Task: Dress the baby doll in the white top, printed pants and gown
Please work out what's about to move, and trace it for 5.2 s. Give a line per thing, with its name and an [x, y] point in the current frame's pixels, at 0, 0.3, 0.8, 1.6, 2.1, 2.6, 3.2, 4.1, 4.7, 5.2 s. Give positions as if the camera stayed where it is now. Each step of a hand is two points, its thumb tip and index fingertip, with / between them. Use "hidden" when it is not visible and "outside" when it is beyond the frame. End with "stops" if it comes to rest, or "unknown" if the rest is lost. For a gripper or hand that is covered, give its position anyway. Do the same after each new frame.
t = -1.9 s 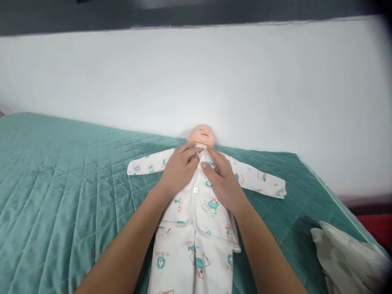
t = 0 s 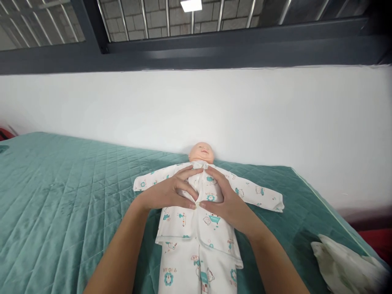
baby doll: [200, 198] [200, 198] [200, 198] [200, 198] [200, 198] [200, 198] [200, 198] [196, 192] [209, 199] [212, 196]
white buttoned baby top: [199, 212] [198, 213] [199, 213] [231, 195] [233, 190] [235, 196] [249, 204] [170, 199] [175, 205] [176, 204]
left hand: [198, 209]/[203, 205] [199, 209]/[201, 206] [198, 208]/[199, 206] [183, 172]/[182, 173] [160, 166]/[163, 164] [169, 167]/[173, 162] [170, 172]/[172, 164] [160, 170]/[164, 164] [153, 182]/[158, 175] [152, 185]/[159, 176]
right hand: [202, 200]/[207, 169] [201, 201]/[203, 170] [203, 201]/[200, 186] [226, 182]/[230, 175] [246, 181]/[239, 174] [236, 181]/[228, 173] [210, 171]/[202, 164] [171, 176]/[168, 165] [181, 175]/[179, 170] [184, 172]/[181, 168]

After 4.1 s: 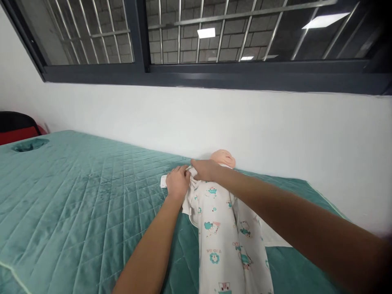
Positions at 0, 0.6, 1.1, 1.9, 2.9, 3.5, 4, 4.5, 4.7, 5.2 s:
baby doll: [219, 193] [234, 197] [236, 196] [226, 193] [222, 189] [217, 186] [220, 185] [213, 180] stops
white buttoned baby top: [193, 198] [199, 204] [199, 203] [191, 203] [262, 228] [254, 218] [256, 220] [248, 215] [249, 213] [251, 212]
left hand: [186, 171]/[187, 166] [179, 181]/[183, 176] [178, 184]/[183, 176] [184, 183]/[182, 173] [259, 197]/[256, 192] [249, 195]/[250, 188] [252, 199]/[252, 194] [242, 185]/[242, 180] [239, 182]/[239, 176] [238, 181]/[238, 175]
right hand: [196, 177]/[192, 168] [209, 175]/[205, 171] [212, 173]/[207, 170] [250, 181]/[246, 176] [261, 191]/[256, 186] [269, 190]/[261, 189] [267, 190]/[259, 189] [269, 190]/[262, 187] [273, 189]/[266, 187] [275, 188]/[270, 184]

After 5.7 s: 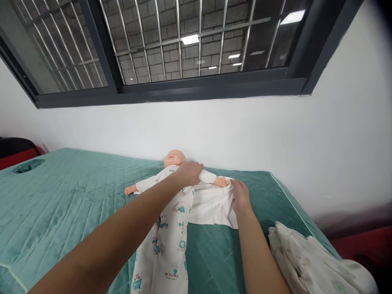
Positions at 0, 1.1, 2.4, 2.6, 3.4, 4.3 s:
baby doll: [170, 180] [180, 186] stops
printed baby pants: [165, 243] [165, 243] [175, 219] [176, 220] [175, 234] [174, 252]
left hand: [196, 178]/[199, 173] [188, 179]/[189, 172] [177, 182]/[180, 171] [178, 185]/[181, 177] [174, 187]/[175, 189] [150, 213]/[154, 197]
right hand: [229, 180]/[231, 180] [229, 184]/[231, 173] [181, 191]/[189, 172] [180, 194]/[186, 174] [183, 191]/[188, 194] [189, 217]/[193, 218]

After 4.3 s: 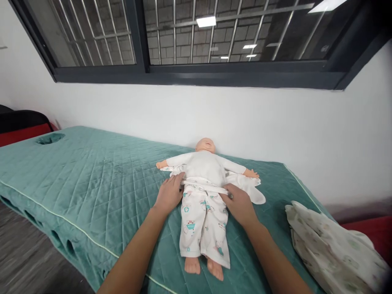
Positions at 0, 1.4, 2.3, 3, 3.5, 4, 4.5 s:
printed baby pants: [205, 219] [202, 218] [193, 237] outside hidden hidden hidden
left hand: [181, 187]/[184, 174] [178, 203]/[184, 194] [184, 264]/[182, 224] outside/[162, 277] unknown
right hand: [220, 192]/[222, 194] [221, 212]/[223, 214] [195, 271]/[200, 245] outside/[212, 291] unknown

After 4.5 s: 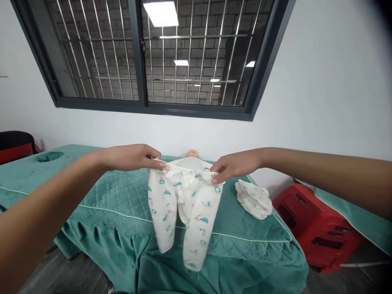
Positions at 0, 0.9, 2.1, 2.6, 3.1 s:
baby doll: [192, 162] [190, 167] [143, 158] stops
white buttoned baby top: [212, 177] [212, 177] [212, 177] [191, 176] [186, 176]
printed baby pants: [184, 198] [171, 194] [164, 185] [164, 189] [194, 185]
right hand: [212, 182]/[212, 187] [194, 160]/[196, 157] [149, 148]/[152, 149] [183, 167]/[188, 165] [190, 174]/[189, 176]

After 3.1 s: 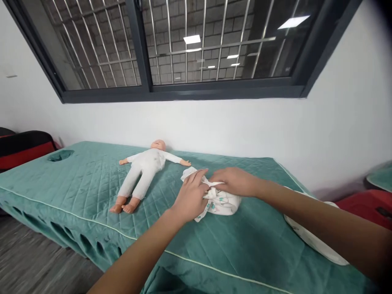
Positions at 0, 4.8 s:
left hand: [205, 196]/[209, 192] outside
right hand: [213, 185]/[210, 187] [327, 249]/[328, 239]

